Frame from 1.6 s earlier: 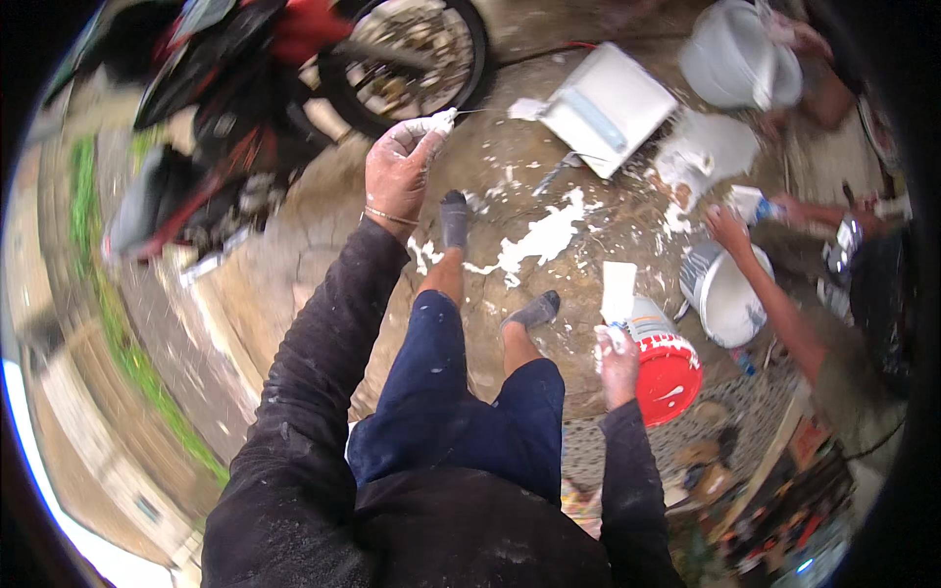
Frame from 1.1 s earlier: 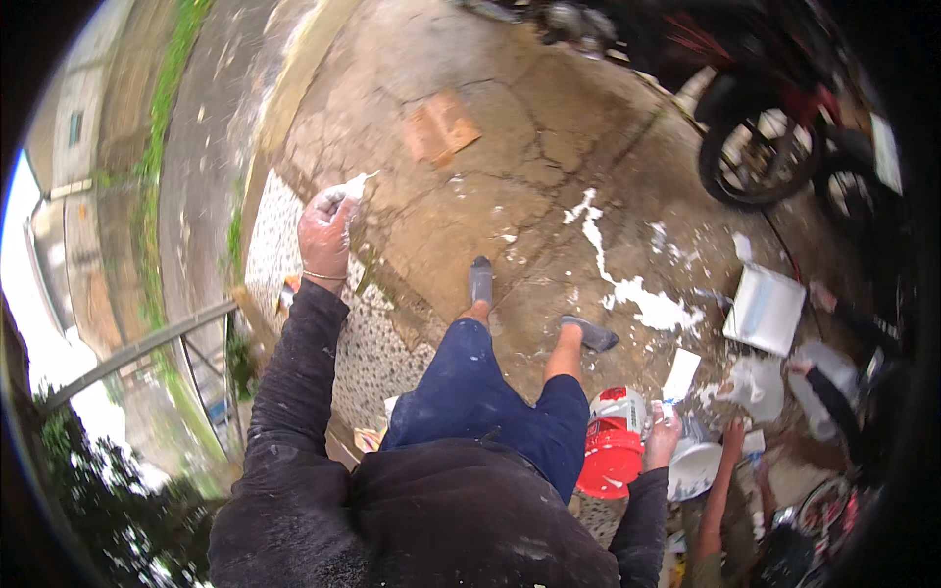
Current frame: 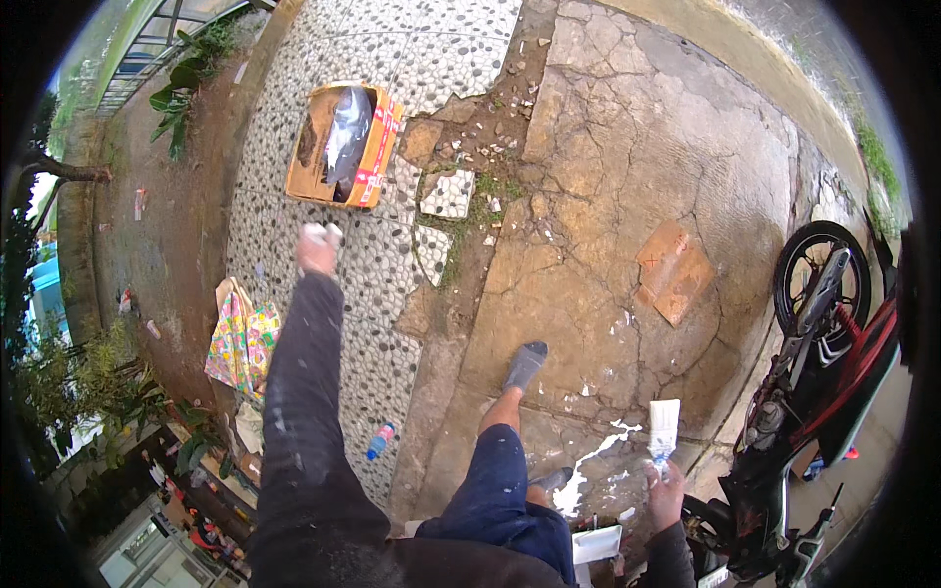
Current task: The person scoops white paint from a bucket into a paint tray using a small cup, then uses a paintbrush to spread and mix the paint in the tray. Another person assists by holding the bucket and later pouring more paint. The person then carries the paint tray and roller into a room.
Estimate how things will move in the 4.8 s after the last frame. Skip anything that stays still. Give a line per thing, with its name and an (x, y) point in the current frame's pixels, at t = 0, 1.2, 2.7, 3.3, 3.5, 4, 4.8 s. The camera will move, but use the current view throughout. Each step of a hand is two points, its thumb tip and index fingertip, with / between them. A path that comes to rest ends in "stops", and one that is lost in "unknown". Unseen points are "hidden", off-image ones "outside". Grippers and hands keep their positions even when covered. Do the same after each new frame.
white paint tray: (595, 545) (595, 545) (595, 545) (595, 546) (593, 555) outside outside
light blue paint roller: (598, 534) (598, 534) (598, 534) (599, 538) (600, 546) (593, 584) outside
paintbrush with white bristles: (663, 437) (591, 563) (553, 526) (561, 535) (560, 543) (548, 578) outside
left hand: (331, 229)/(314, 230) (670, 376)/(675, 362) (643, 514)/(643, 509) (634, 517)/(633, 515) (634, 525)/(632, 523) (631, 564)/(630, 563) outside
right hand: (649, 465)/(650, 462) (569, 570)/(563, 564) (576, 526)/(575, 519) (573, 530)/(572, 526) (572, 538)/(572, 535) (562, 575)/(564, 573) outside

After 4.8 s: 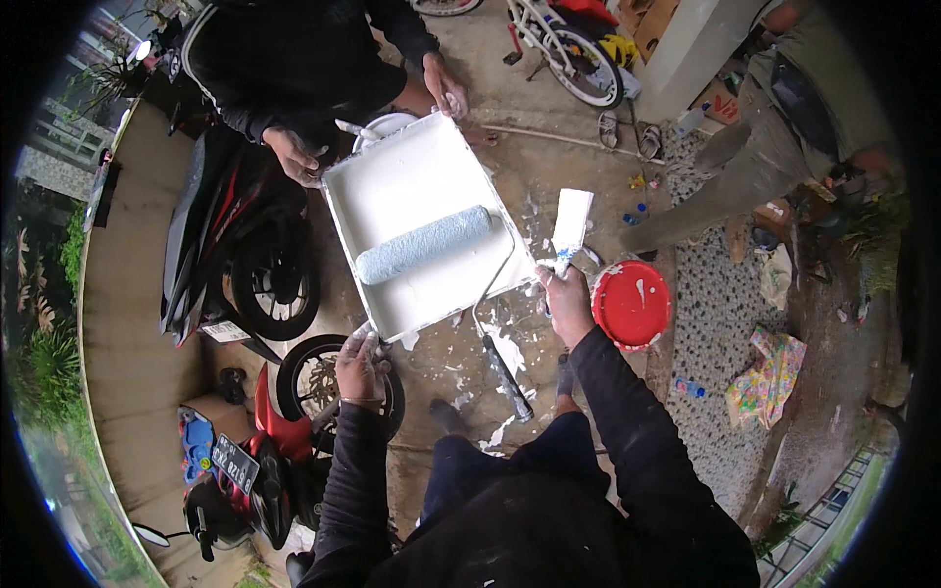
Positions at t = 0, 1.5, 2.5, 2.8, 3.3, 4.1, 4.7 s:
white paint tray: (423, 225) (719, 137) (800, 212) (807, 221) (808, 202) (838, 171) (840, 149)
light blue paint roller: (426, 244) (717, 139) (796, 216) (802, 226) (804, 206) (836, 172) (838, 151)
paintbrush with white bristles: (570, 228) (804, 196) (836, 272) (837, 287) (832, 272) (864, 227) (864, 209)
left hand: (370, 336)/(371, 324) (649, 184)/(643, 176) (755, 237)/(752, 232) (763, 239)/(761, 236) (776, 207)/(771, 203) (810, 164)/(808, 164) (820, 140)/(818, 140)
right hand: (539, 267)/(537, 269) (780, 215)/(774, 212) (819, 280)/(815, 282) (820, 293)/(818, 294) (816, 274)/(816, 274) (853, 225)/(852, 224) (851, 209)/(852, 207)

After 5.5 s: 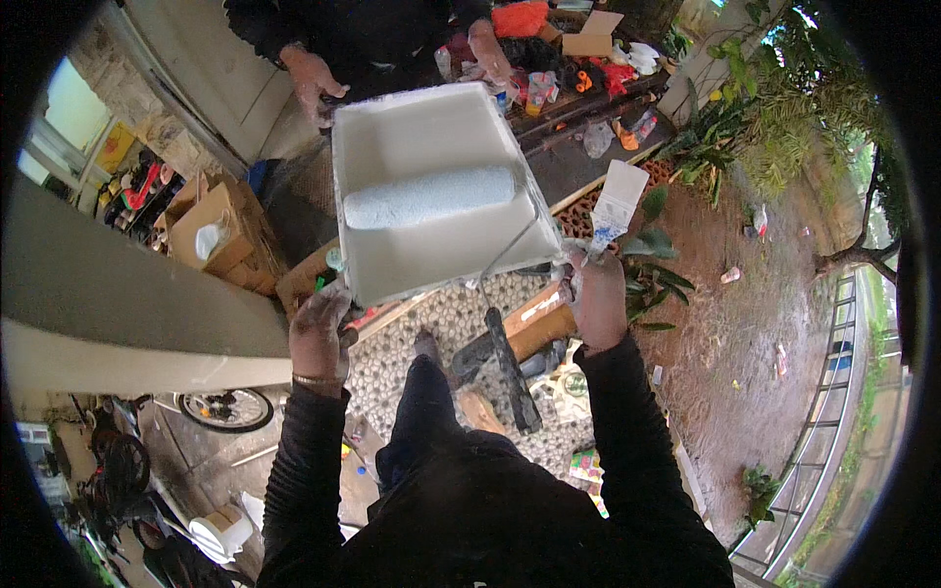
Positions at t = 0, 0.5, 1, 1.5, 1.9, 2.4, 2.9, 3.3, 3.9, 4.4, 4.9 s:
white paint tray: (437, 191) (368, 111) (323, 63) (290, 37) (276, 20) (273, 1) outside outside outside outside outside
light blue paint roller: (431, 197) (366, 125) (324, 73) (294, 43) (277, 25) (274, 4) outside outside outside outside outside
paintbrush with white bristles: (616, 207) (528, 108) (458, 30) outside outside outside outside outside outside outside outside
left hand: (340, 301)/(345, 289) (298, 225)/(304, 216) (271, 161)/(277, 157) (252, 105)/(257, 110) (243, 82)/(246, 84) (237, 51)/(240, 54) (250, 25)/(253, 25) (250, 8)/(253, 9) outside outside outside
right hand: (573, 249)/(567, 251) (490, 146)/(493, 153) (430, 65)/(431, 69) (385, 16)/(388, 20) outside/(362, 1) outside outside outside outside outside outside

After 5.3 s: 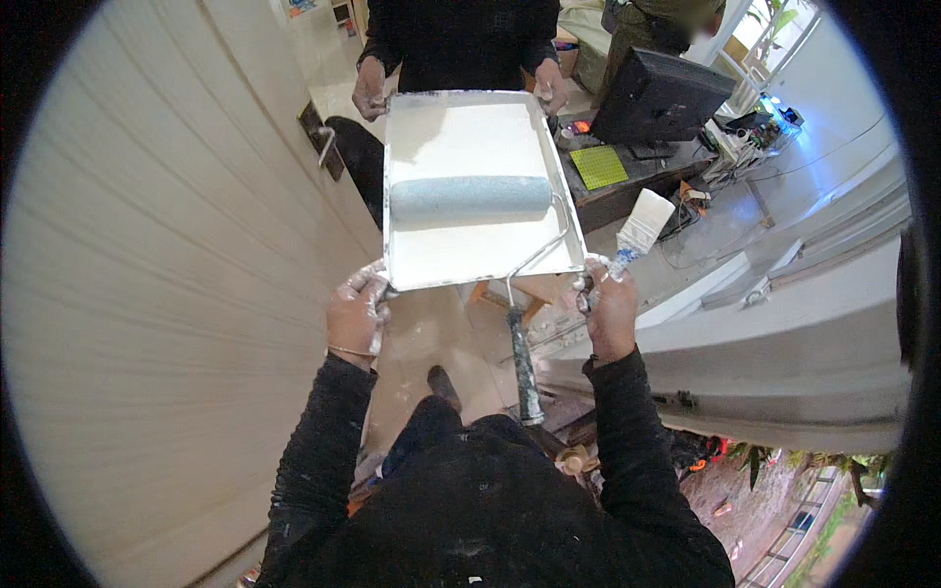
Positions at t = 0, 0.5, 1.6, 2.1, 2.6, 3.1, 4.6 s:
white paint tray: (476, 188) (475, 164) (477, 107) (471, 114) (495, 131) (520, 150) (522, 180)
light blue paint roller: (472, 198) (470, 176) (474, 113) (469, 120) (492, 139) (514, 157) (521, 184)
paintbrush with white bristles: (641, 228) (668, 203) (586, 113) (559, 130) (561, 163) (559, 188) (557, 219)
left hand: (382, 279)/(388, 268) (370, 269)/(376, 256) (406, 158)/(412, 155) (408, 164)/(411, 161) (439, 168)/(443, 165) (463, 168)/(465, 168) (479, 194)/(477, 190)
right hand: (593, 267)/(587, 267) (616, 245)/(607, 247) (558, 142)/(554, 143) (535, 151)/(534, 157) (539, 179)/(538, 181) (538, 196)/(536, 200) (543, 230)/(545, 232)

